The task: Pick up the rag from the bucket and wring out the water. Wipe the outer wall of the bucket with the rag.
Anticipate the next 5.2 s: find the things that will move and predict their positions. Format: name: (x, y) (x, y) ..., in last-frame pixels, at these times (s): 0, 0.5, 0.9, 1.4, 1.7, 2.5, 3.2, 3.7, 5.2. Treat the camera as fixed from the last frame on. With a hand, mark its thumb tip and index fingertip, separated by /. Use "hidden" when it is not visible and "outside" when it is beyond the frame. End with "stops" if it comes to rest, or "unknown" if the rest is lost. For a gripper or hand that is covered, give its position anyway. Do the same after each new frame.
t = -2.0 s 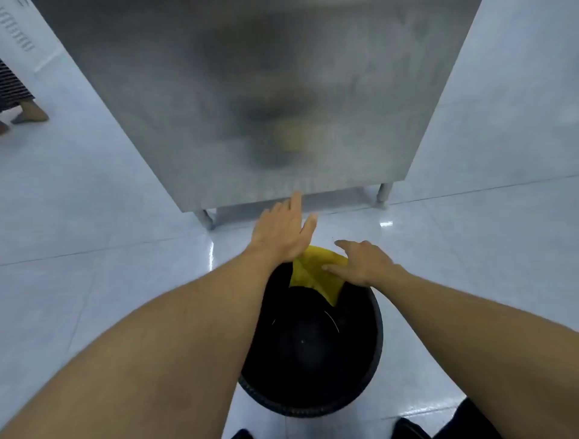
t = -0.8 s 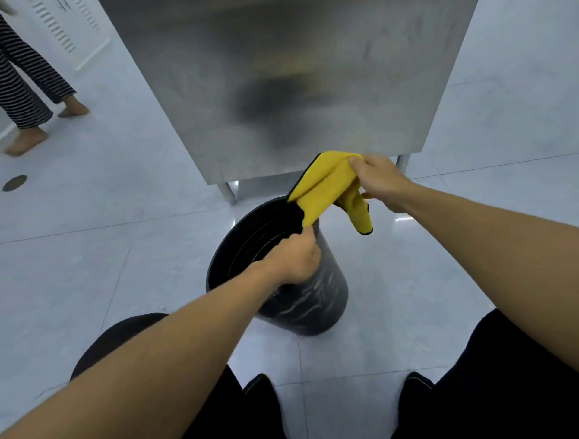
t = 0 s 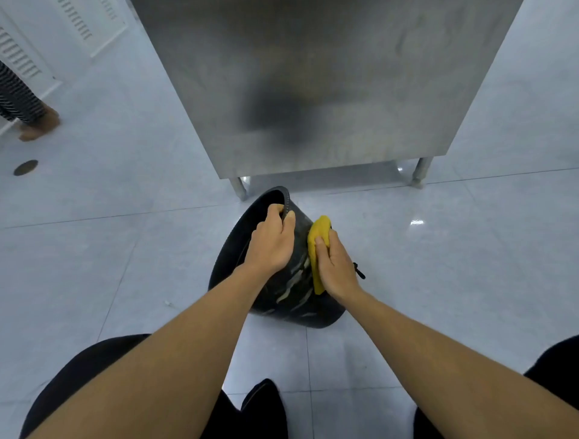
black plastic bucket: (280, 261) (281, 259) (282, 259) (280, 258) (282, 257) (292, 264) (292, 261) stops
yellow rag: (319, 246) (325, 249) (297, 227) (325, 238) (300, 236) (336, 246) (333, 246) (299, 228) (332, 250)
left hand: (291, 210)/(293, 219) (277, 209)/(282, 217) (266, 204)/(268, 205) (269, 204)/(272, 208) (269, 202)/(273, 203) (271, 209)/(275, 211) (269, 211)/(281, 223) (271, 207)/(276, 210) (265, 223)/(258, 204)
right hand: (316, 235)/(317, 237) (323, 238)/(324, 243) (292, 226)/(292, 221) (319, 235)/(315, 245) (293, 249)/(295, 240) (333, 247)/(335, 242) (325, 245)/(334, 238) (293, 239)/(296, 226) (325, 253)/(329, 246)

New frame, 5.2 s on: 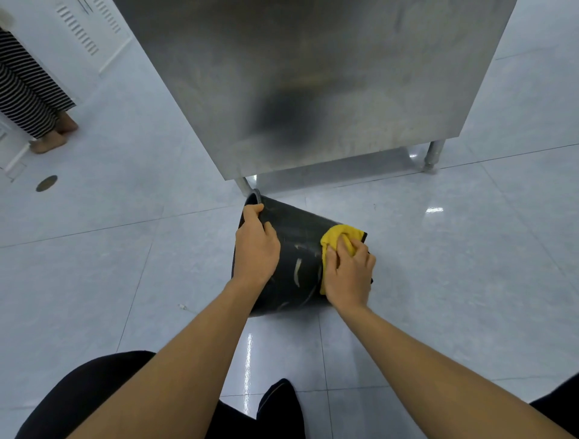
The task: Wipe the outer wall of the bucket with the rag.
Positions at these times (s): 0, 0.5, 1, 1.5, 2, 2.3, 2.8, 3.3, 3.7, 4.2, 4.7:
yellow rag: (340, 245) (304, 228) (305, 223) (358, 246) (297, 221) (339, 239) (312, 232) (298, 222) (344, 239) (327, 230) (296, 224)
left hand: (266, 222)/(259, 203) (265, 217)/(263, 208) (276, 217)/(267, 193) (280, 217)/(275, 202) (273, 216)/(268, 191) (266, 221)/(260, 209) (271, 224)/(266, 199) (276, 219)/(267, 207) (277, 224)/(263, 194) (272, 225)/(261, 201) (269, 224)/(253, 202)
right hand: (332, 248)/(337, 241) (298, 238)/(302, 227) (296, 234)/(300, 224) (357, 246)/(359, 240) (287, 233)/(289, 221) (334, 242)/(337, 236) (308, 244)/(311, 235) (291, 237)/(292, 221) (337, 244)/(340, 240) (323, 237)/(327, 229) (288, 241)/(289, 227)

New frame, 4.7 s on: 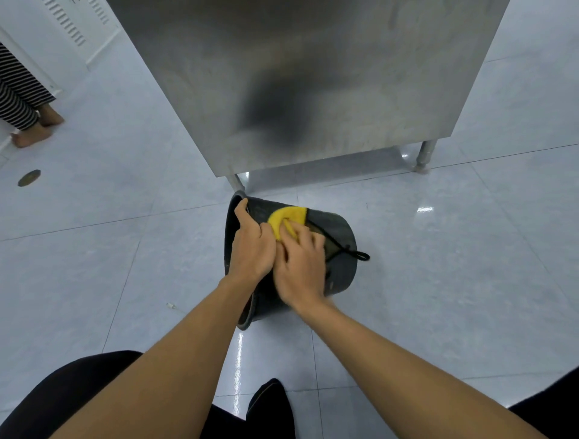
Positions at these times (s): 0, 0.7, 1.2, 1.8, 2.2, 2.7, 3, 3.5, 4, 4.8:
black plastic bucket: (289, 258) (292, 255) (293, 252) (289, 263) (292, 255) (290, 250) (294, 271) (296, 273) (288, 280) (292, 276)
yellow rag: (288, 223) (290, 223) (351, 241) (343, 240) (292, 226) (328, 239) (292, 226) (338, 241) (306, 252) (334, 247)
left hand: (260, 222)/(244, 199) (263, 214)/(253, 193) (271, 215)/(258, 191) (262, 224)/(251, 208) (266, 222)/(252, 192) (269, 216)/(254, 200) (262, 219)/(254, 195) (278, 216)/(274, 209) (261, 222)/(258, 213) (269, 223)/(258, 197)
right hand: (279, 240)/(280, 226) (281, 240)/(282, 228) (346, 244)/(346, 243) (335, 244)/(339, 238) (282, 243)/(282, 233) (317, 245)/(319, 239) (285, 237)/(287, 228) (335, 244)/(332, 248) (306, 271)/(303, 259) (334, 257)/(330, 247)

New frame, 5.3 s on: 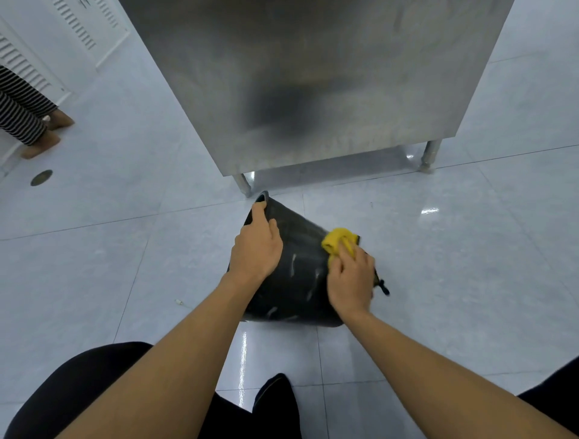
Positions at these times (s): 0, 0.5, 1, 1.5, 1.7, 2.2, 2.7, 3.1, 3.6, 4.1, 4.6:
black plastic bucket: (295, 266) (294, 263) (287, 256) (286, 257) (288, 256) (292, 262) (294, 265) (293, 261) (291, 258) (289, 253) (287, 255)
yellow rag: (340, 244) (295, 229) (334, 245) (337, 246) (308, 234) (327, 233) (292, 228) (349, 243) (290, 232) (304, 235) (347, 256)
left hand: (272, 217)/(265, 202) (261, 212)/(258, 193) (262, 206)/(253, 194) (251, 205)/(241, 195) (255, 206)/(245, 192) (250, 217)/(250, 208) (261, 220)/(245, 197) (272, 219)/(257, 199) (260, 219)/(255, 217) (258, 208)/(249, 195) (260, 213)/(251, 200)
right hand: (339, 256)/(336, 244) (285, 250)/(281, 236) (325, 260)/(324, 246) (331, 254)/(331, 241) (302, 250)/(301, 235) (325, 243)/(324, 230) (288, 243)/(286, 228) (348, 249)/(346, 240) (278, 254)/(276, 236) (296, 252)/(294, 237) (351, 259)/(346, 259)

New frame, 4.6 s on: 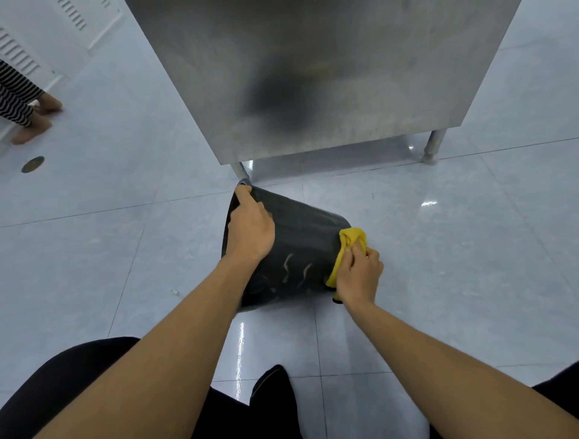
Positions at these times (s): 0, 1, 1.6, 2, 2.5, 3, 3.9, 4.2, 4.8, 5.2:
yellow rag: (348, 248) (315, 230) (326, 230) (325, 227) (285, 225) (322, 232) (288, 239) (350, 246) (340, 232) (291, 219)
left hand: (259, 203)/(251, 189) (262, 211)/(251, 179) (257, 205)/(247, 179) (248, 204)/(242, 201) (256, 199)/(244, 181) (257, 195)/(243, 179) (251, 204)/(245, 187) (255, 205)/(243, 182) (265, 205)/(259, 190) (268, 200)/(268, 184)
right hand: (352, 251)/(348, 251) (303, 244)/(302, 232) (313, 244)/(311, 233) (318, 240)/(319, 228) (274, 251)/(270, 233) (310, 247)/(310, 233) (280, 249)/(280, 233) (354, 245)/(349, 249) (336, 233)/(336, 226) (276, 228)/(275, 215)

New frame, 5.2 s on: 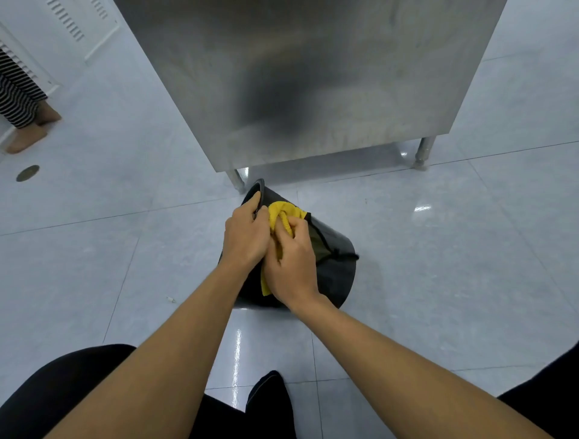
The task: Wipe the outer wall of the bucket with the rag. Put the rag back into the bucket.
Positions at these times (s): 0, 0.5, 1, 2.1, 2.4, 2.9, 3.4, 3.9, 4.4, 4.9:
black plastic bucket: (288, 251) (284, 246) (291, 255) (290, 258) (286, 257) (292, 260) (290, 263) (264, 225) (280, 229) (284, 234)
yellow rag: (285, 224) (332, 240) (333, 241) (291, 208) (328, 228) (294, 207) (344, 246) (337, 226) (346, 201) (335, 184)
left hand: (263, 206)/(263, 191) (265, 208)/(257, 187) (253, 209)/(247, 199) (277, 217)/(275, 208) (279, 222)/(275, 209) (278, 221)/(272, 234) (290, 217)/(278, 217) (303, 242)/(296, 239) (318, 268)/(320, 259) (352, 226)/(336, 198)
right hand: (270, 233)/(269, 220) (323, 244)/(324, 238) (329, 248)/(332, 234) (293, 223)/(285, 207) (336, 224)/(328, 233) (294, 220)/(292, 200) (345, 251)/(337, 246) (334, 213)/(346, 206) (339, 206)/(353, 186) (320, 170)/(350, 163)

